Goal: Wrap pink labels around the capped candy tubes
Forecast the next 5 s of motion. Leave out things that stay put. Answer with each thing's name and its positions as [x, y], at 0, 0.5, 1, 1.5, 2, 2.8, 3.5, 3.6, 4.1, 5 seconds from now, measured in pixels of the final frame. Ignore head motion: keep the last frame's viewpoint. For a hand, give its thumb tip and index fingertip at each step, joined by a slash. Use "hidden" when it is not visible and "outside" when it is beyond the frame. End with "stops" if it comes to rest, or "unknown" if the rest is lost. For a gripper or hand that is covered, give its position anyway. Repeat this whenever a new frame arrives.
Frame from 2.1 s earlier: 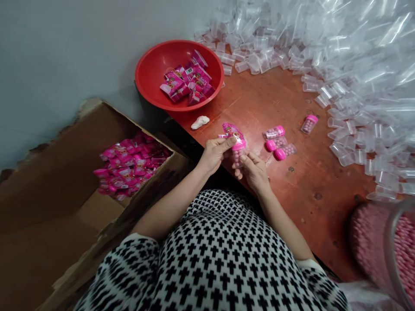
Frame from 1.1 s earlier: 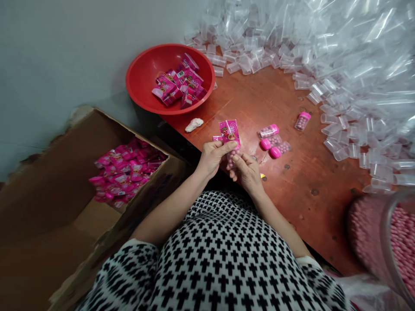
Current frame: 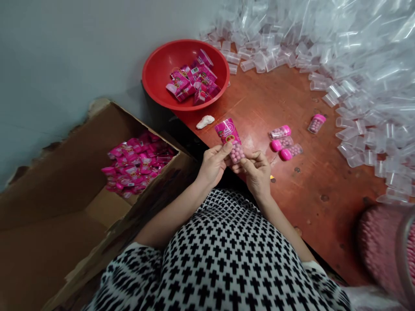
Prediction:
pink-capped candy tube: [236, 151] [205, 143] hidden hidden hidden hidden hidden hidden hidden hidden
pink label sleeve: [228, 132] [202, 141] hidden hidden hidden hidden hidden hidden hidden hidden
pink-capped candy tube: [280, 132] [280, 132] [280, 132] [280, 132] [268, 137] [244, 146] [238, 151] [238, 151] [242, 150] [245, 152]
pink label sleeve: hidden [230, 141] [231, 144] [236, 140] [233, 146] [221, 139] [229, 133] [230, 131] [237, 129] [240, 131]
left hand: [234, 143]/[237, 149] [205, 149]/[211, 153] [233, 147]/[231, 140] [236, 147]/[234, 139] [235, 146]/[231, 151] [219, 134]/[222, 138] [230, 133]/[231, 140] [231, 133]/[232, 140] [245, 139]/[240, 147] [250, 145]/[244, 152]
right hand: [241, 159]/[247, 158] [229, 155]/[234, 151] [245, 152]/[246, 155] [241, 140]/[247, 136] [264, 128]/[271, 131] [243, 152]/[245, 146] [235, 155]/[240, 154] [236, 155]/[240, 154] [238, 154]/[243, 153] [241, 155]/[251, 151]

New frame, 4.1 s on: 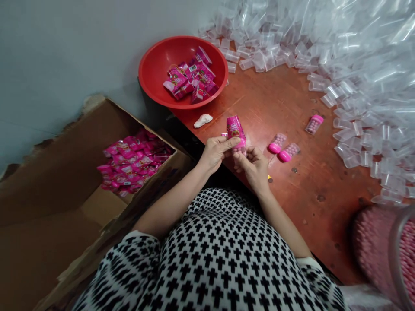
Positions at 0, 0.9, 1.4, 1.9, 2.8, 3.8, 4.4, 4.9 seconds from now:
pink-capped candy tube: [239, 149] [241, 152] [241, 153] [240, 149] [248, 151] stops
pink label sleeve: [234, 129] [238, 130] [239, 134] [234, 127] [248, 129] [246, 132] stops
left hand: [242, 139]/[237, 146] [247, 145]/[242, 152] [248, 147]/[241, 157] [244, 144]/[240, 151] [240, 148]/[242, 144] [237, 145]/[238, 150] [240, 144]/[240, 148] [239, 143]/[239, 148]
right hand: [236, 153]/[240, 153] [238, 155]/[248, 151] [239, 155]/[247, 154] [240, 158]/[245, 149] [251, 153]/[247, 156] [248, 156]/[246, 161] stops

